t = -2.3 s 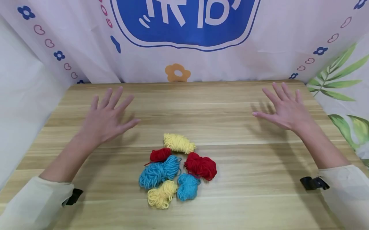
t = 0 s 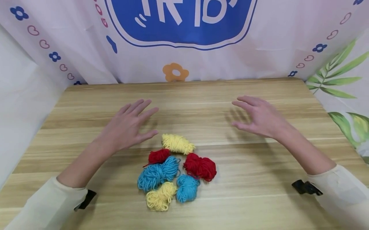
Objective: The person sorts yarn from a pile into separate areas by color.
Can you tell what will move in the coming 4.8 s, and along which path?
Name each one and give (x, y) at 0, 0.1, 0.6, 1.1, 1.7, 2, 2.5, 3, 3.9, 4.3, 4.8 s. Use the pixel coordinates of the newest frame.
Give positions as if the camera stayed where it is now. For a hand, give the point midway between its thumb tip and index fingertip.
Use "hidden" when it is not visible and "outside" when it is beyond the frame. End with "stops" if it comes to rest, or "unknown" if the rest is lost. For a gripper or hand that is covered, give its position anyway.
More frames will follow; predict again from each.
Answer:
left hand: (153, 121) (154, 121) (156, 124) (158, 126) (159, 131) (159, 134) (162, 140) (163, 144) (162, 146) (158, 150) (159, 153)
right hand: (228, 114) (227, 114) (225, 119) (222, 121) (218, 126) (216, 128) (213, 130) (212, 131) (209, 135) (208, 137) (207, 139)

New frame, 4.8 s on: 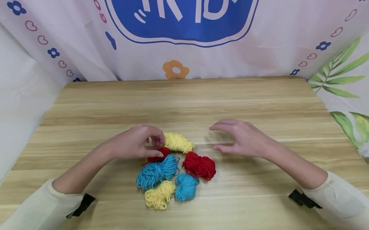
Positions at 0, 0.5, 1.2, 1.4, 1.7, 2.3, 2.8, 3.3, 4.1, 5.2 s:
small red yarn bundle: (159, 155) (159, 155) (160, 153) (159, 153) (158, 153) (158, 152) (157, 151) (156, 151) (156, 145) (152, 136)
left hand: (158, 151) (157, 154) (157, 155) (157, 155) (156, 154) (156, 154) (155, 153) (154, 151) (154, 146) (150, 136)
right hand: (207, 138) (206, 141) (204, 144) (203, 144) (202, 145) (201, 149) (199, 151) (198, 152) (196, 155) (194, 162)

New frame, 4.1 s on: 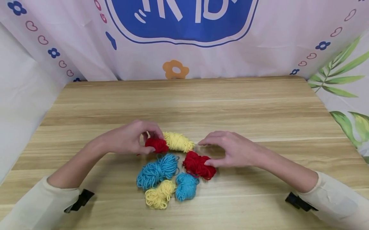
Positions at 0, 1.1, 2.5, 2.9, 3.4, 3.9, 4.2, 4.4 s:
small red yarn bundle: (156, 145) (153, 136) (138, 121) (136, 120) (135, 119) (134, 119) (132, 119) (131, 120)
left hand: (154, 146) (150, 136) (135, 121) (133, 120) (132, 119) (130, 118) stops
right hand: (196, 154) (194, 161) (194, 166) stops

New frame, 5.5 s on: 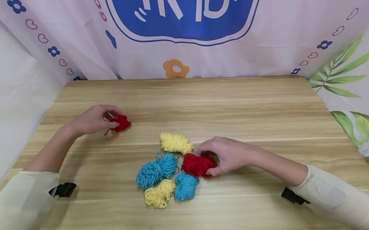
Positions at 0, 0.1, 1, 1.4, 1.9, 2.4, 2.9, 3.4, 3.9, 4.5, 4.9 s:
small red yarn bundle: (120, 123) (120, 123) (121, 124) (122, 123) (123, 124) (122, 127) (123, 136) stops
large red yarn bundle: (198, 165) (199, 165) (200, 160) (200, 158) (200, 156) (198, 151) (195, 143) (193, 139) (191, 135) (188, 131) (185, 127)
left hand: (116, 121) (116, 121) (118, 122) (118, 121) (117, 121) (115, 122) (115, 122) (116, 122) (119, 121) (124, 126) (125, 130)
right hand: (197, 168) (197, 167) (199, 161) (199, 159) (199, 158) (197, 152) (195, 145) (193, 141) (191, 136) (187, 132) (184, 129)

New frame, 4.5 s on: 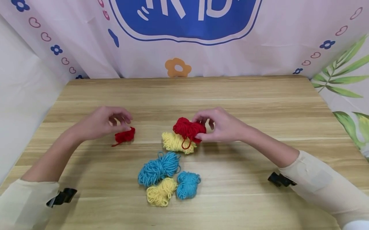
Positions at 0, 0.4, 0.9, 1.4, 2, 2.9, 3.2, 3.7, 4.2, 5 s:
large red yarn bundle: (190, 130) (187, 126) (184, 124) (179, 123) (172, 122) (164, 123) (161, 124) (158, 122) (153, 126) (153, 127)
left hand: (126, 125) (127, 129) (127, 132) (128, 133) (130, 136) (132, 138) (132, 139) (132, 140) (132, 142) (134, 145)
right hand: (189, 131) (186, 128) (182, 126) (178, 124) (171, 123) (163, 122) (161, 123) (157, 122) (152, 125) (151, 127)

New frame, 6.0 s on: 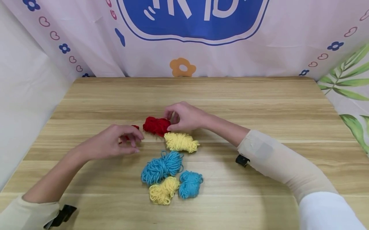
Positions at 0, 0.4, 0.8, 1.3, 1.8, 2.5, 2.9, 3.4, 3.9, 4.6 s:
left hand: (137, 147) (139, 149) (145, 151) (150, 154) (155, 157) (157, 157) (158, 157) (160, 157) (162, 157) (170, 163)
right hand: (162, 125) (165, 125) (168, 123) (172, 121) (178, 120) (182, 128) (181, 133) (180, 142) (181, 144) (187, 143)

